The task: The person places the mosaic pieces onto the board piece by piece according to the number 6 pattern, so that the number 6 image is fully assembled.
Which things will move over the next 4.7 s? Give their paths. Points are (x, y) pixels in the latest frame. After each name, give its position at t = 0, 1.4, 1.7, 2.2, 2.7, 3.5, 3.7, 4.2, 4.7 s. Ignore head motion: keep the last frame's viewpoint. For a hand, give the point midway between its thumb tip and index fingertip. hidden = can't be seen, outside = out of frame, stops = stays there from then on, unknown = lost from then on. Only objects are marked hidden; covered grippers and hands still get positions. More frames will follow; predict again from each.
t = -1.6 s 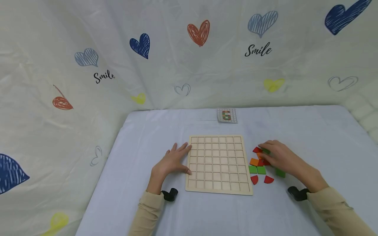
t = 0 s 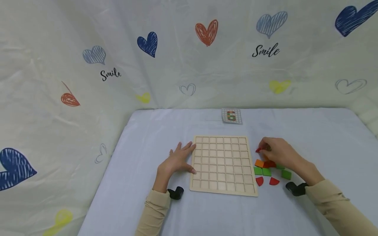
red quarter-circle mosaic piece: (259, 150) (240, 147) (234, 147) (228, 145) stops
right hand: (265, 152) (242, 149) (236, 148) (230, 147) (231, 147) (242, 149) (247, 150) (261, 153) (270, 158)

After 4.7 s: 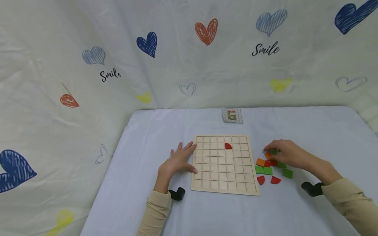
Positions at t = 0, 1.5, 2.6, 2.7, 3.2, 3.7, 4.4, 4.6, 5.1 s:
orange square mosaic piece: (269, 156) (268, 153) (247, 147) (244, 147) (236, 145) (228, 145) (222, 146) stops
right hand: (271, 157) (272, 155) (253, 149) (250, 149) (241, 147) (233, 146) (227, 147) stops

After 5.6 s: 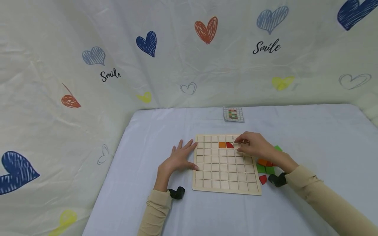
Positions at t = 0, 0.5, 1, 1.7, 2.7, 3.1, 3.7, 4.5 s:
red quarter-circle mosaic piece: (269, 163) (269, 163) (269, 163) (270, 163) (275, 165) (275, 164) (274, 161) (258, 150)
right hand: (242, 147) (257, 153) (270, 158) (274, 167) (279, 167) (280, 168) (277, 165) (261, 153)

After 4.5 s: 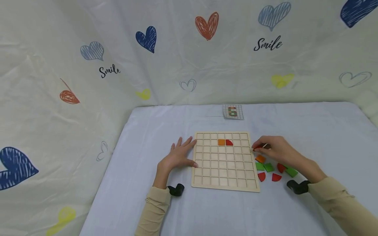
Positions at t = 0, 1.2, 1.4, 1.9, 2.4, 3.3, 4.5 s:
red quarter-circle mosaic piece: (257, 148) (232, 140) (227, 140) (219, 141) (214, 141) stops
right hand: (260, 151) (235, 141) (231, 141) (223, 141) (218, 141) (216, 143) (241, 149)

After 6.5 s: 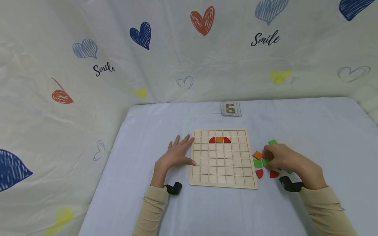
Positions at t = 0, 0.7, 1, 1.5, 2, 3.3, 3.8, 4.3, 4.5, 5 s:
green square mosaic piece: (266, 163) (265, 161) (265, 158) (258, 154) (255, 152) (230, 148) (221, 145) (214, 146) (212, 147) (210, 146)
right hand: (272, 164) (268, 162) (269, 160) (262, 155) (258, 153) (237, 150) (226, 146) (219, 147) (217, 147) (215, 147)

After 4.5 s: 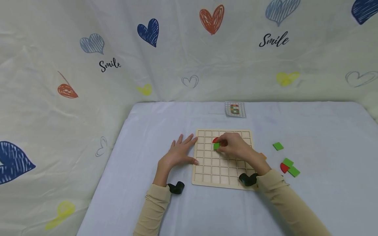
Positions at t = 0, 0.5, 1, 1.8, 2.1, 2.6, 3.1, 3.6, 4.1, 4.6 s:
right hand: (221, 147) (220, 147) (220, 147) (242, 152) (251, 155) (264, 159) (266, 158) (266, 159) (262, 157) (264, 156)

